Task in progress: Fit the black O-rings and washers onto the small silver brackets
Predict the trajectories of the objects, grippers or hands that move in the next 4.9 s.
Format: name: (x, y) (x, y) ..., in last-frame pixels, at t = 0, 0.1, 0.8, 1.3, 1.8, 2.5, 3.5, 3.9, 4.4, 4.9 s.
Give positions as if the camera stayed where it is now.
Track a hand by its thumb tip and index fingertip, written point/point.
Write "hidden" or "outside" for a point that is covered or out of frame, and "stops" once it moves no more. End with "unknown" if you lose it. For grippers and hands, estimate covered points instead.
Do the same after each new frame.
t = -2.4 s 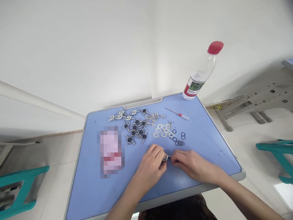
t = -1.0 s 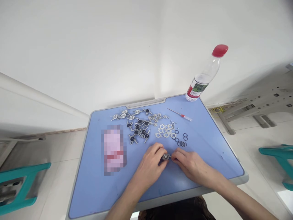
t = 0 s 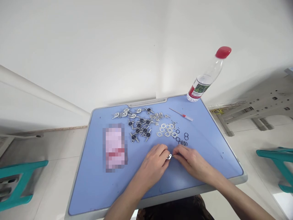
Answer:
left hand: (167, 157)/(170, 161) (167, 158)/(170, 161) (166, 158)/(169, 161) (167, 159)/(170, 160) (166, 159)/(170, 160) (168, 159)/(172, 156) (169, 159)/(171, 158) (169, 158)/(171, 157) (169, 156)/(171, 155) (169, 156)/(171, 154)
right hand: (176, 154)/(174, 158) (176, 154)/(174, 158) (174, 153)/(174, 157) (173, 155)/(174, 156) (176, 158)/(176, 158) (177, 157)/(177, 159) (178, 156)/(176, 159) (176, 155)/(177, 156) (183, 130)/(177, 129) (178, 138)/(171, 133)

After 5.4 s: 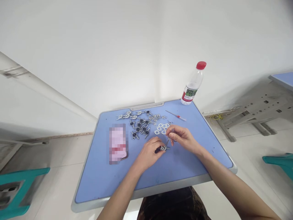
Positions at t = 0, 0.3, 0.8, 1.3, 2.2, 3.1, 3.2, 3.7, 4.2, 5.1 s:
right hand: (170, 134)/(167, 136) (168, 135)/(167, 138) (168, 138)/(166, 142) (168, 139)/(167, 143) (168, 140)/(161, 136) (168, 140)/(160, 136) (168, 139)/(160, 135) (170, 139)/(160, 134) (168, 140)/(160, 135) (167, 138)/(161, 135)

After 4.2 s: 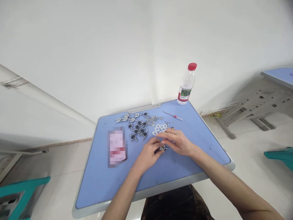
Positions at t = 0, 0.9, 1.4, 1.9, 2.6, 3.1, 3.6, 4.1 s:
right hand: (164, 140)/(157, 136) (163, 138)/(158, 136) (162, 138)/(161, 140) (165, 137)/(157, 133) (164, 136)/(157, 133) (160, 136)/(160, 136) (162, 133)/(156, 127) (164, 137)/(156, 133)

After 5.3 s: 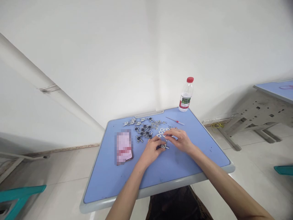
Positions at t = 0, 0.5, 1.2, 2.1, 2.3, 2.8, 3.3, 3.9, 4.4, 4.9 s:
right hand: (166, 137)/(163, 136) (167, 137)/(161, 132) (166, 136)/(163, 133) (167, 136)/(163, 133) (164, 139)/(159, 136) (164, 139)/(159, 135) (163, 141)/(155, 136) (163, 141)/(157, 136) (164, 140)/(156, 135) (169, 136)/(164, 131)

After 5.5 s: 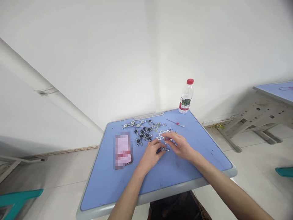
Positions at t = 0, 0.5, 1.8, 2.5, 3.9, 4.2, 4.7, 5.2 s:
right hand: (167, 141)/(161, 137) (166, 139)/(161, 135) (166, 138)/(159, 133) (165, 141)/(160, 137) (166, 138)/(161, 133) (163, 138)/(160, 134) (164, 137)/(162, 130) (166, 140)/(160, 136)

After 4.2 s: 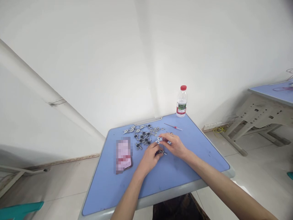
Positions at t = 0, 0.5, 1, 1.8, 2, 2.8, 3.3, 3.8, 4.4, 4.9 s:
right hand: (161, 141)/(158, 138) (162, 140)/(159, 134) (163, 143)/(157, 139) (162, 141)/(158, 135) (163, 142)/(158, 135) (163, 141)/(163, 138) (166, 140)/(163, 137) (168, 152)/(166, 154) (172, 150)/(169, 155) (169, 152)/(168, 156)

